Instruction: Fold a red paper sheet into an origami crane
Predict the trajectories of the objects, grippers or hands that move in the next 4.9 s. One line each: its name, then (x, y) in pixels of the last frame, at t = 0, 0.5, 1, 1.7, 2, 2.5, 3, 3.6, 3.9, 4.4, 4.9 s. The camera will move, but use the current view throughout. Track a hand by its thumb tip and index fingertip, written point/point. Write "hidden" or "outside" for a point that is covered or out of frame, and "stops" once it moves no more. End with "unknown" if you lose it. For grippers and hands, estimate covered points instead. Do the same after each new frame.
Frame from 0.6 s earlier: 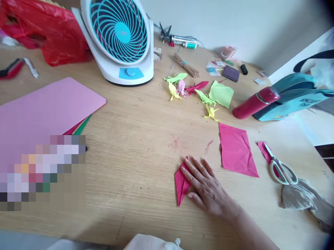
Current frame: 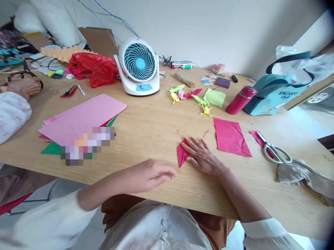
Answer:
left hand: (168, 178)/(176, 183) (181, 158)/(185, 155) (180, 157)/(186, 152) (180, 160)/(186, 155) (180, 160)/(185, 155) (182, 159)/(185, 155) (182, 159)/(185, 155) (182, 153)/(186, 153) (180, 152)/(187, 149) (180, 155)/(187, 149) (182, 156)/(188, 149)
right hand: (186, 159)/(181, 144) (186, 160)/(185, 140) (191, 164)/(185, 151) (190, 162)/(184, 148) (191, 158)/(184, 146) (189, 153)/(182, 144) (187, 150)/(182, 142) (197, 152)/(189, 145) (191, 164)/(182, 157) (189, 166)/(182, 160) (188, 167)/(182, 164)

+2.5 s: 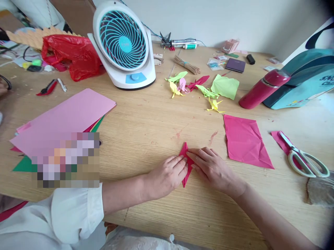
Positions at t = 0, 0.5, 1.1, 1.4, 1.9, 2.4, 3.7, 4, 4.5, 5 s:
left hand: (183, 175)/(188, 167) (183, 174)/(187, 167) (183, 166)/(189, 165) (181, 165)/(190, 161) (181, 168)/(190, 160) (184, 169)/(191, 160) (186, 169)/(190, 158) (182, 171)/(192, 158) (184, 163)/(191, 158) (184, 162)/(182, 154)
right hand: (193, 166)/(183, 154) (190, 162)/(184, 150) (203, 166)/(192, 158) (195, 182)/(184, 172) (192, 184)/(183, 175) (191, 187)/(184, 181) (196, 185)/(185, 177) (199, 174)/(190, 162) (197, 170)/(188, 160) (199, 166)/(192, 157)

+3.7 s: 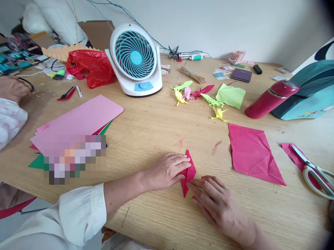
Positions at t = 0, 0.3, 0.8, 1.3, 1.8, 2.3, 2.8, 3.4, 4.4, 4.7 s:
folded red origami paper: (188, 172) (187, 173) (187, 173) (188, 171) (189, 165) (182, 166) (183, 173) (184, 177) (182, 181) (182, 183)
left hand: (187, 178)/(192, 167) (183, 179)/(194, 166) (185, 171)/(193, 167) (186, 170)/(184, 162) (192, 166)/(191, 154) (192, 158)/(183, 159) (193, 160)/(183, 163) (193, 163)/(179, 166) (196, 181)/(181, 172) (193, 178)/(178, 171)
right hand: (197, 196)/(185, 186) (201, 184)/(191, 170) (199, 180)/(190, 168) (201, 175)/(194, 165) (194, 161)/(195, 155) (186, 166)/(186, 160) (180, 172)/(192, 183) (178, 176)/(190, 188) (179, 174)/(191, 188) (177, 178)/(190, 191)

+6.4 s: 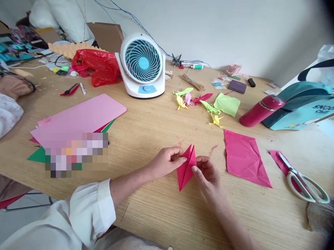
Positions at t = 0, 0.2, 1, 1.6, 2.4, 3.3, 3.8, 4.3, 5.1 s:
folded red origami paper: (187, 167) (186, 166) (190, 163) (190, 165) (188, 164) (186, 174) (183, 176) (183, 176) (190, 169)
left hand: (186, 159)/(179, 163) (187, 158)/(178, 163) (189, 164)/(188, 158) (189, 166)/(188, 165) (192, 167)/(185, 167) (195, 170)/(184, 171) (192, 161)/(180, 166) (189, 154)/(181, 162) (190, 163)/(181, 166)
right hand: (194, 167)/(194, 163) (196, 165)/(197, 160) (195, 166)/(197, 159) (193, 165)/(192, 170) (191, 170)/(191, 177) (179, 177)/(191, 189) (179, 177)/(190, 192) (181, 175)/(192, 189) (192, 166)/(190, 167)

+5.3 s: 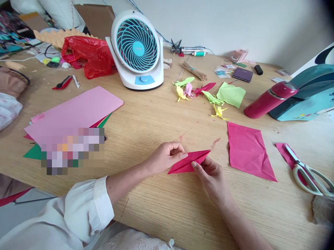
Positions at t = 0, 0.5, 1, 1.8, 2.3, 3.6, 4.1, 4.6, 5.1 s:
folded red origami paper: (189, 162) (189, 158) (188, 157) (187, 168) (188, 174) (188, 170) (187, 169) (186, 169) (184, 169)
left hand: (189, 155)/(181, 159) (184, 151)/(184, 154) (182, 148)/(184, 149) (179, 160)/(185, 161) (186, 167)/(187, 171) (186, 180)/(187, 176) (184, 178)/(186, 176) (180, 180)/(184, 177) (179, 180)/(178, 180)
right hand: (191, 162)/(189, 162) (198, 161)/(201, 155) (198, 165)/(200, 164) (194, 170)/(196, 162) (197, 174)/(194, 175) (198, 182)/(193, 179) (194, 181)/(190, 180) (193, 181)/(189, 181) (193, 184)/(187, 180)

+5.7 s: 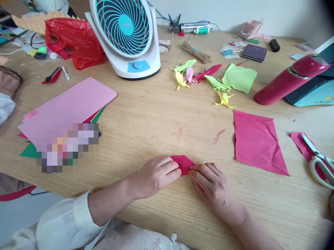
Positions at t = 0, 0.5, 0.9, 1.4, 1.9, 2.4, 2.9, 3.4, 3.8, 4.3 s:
left hand: (177, 176)/(178, 174) (179, 176)/(181, 174) (178, 174)/(177, 173) (181, 176)/(181, 174) (181, 173)/(178, 175) (180, 172)/(180, 175) (180, 169)/(179, 173) (183, 171)/(181, 172) stops
right hand: (193, 177)/(188, 178) (194, 176)/(190, 180) (194, 176)/(190, 177) (195, 175)/(192, 178) (195, 175)/(190, 176) (194, 175)/(189, 176) (192, 172)/(192, 175) (197, 174)/(193, 174) (202, 173)/(198, 174) (203, 172)/(200, 174)

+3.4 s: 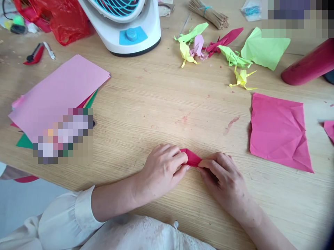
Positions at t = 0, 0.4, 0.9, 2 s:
right hand: (202, 168)/(198, 168) (208, 167)/(203, 168) (209, 166)/(206, 167) (201, 165)/(202, 167)

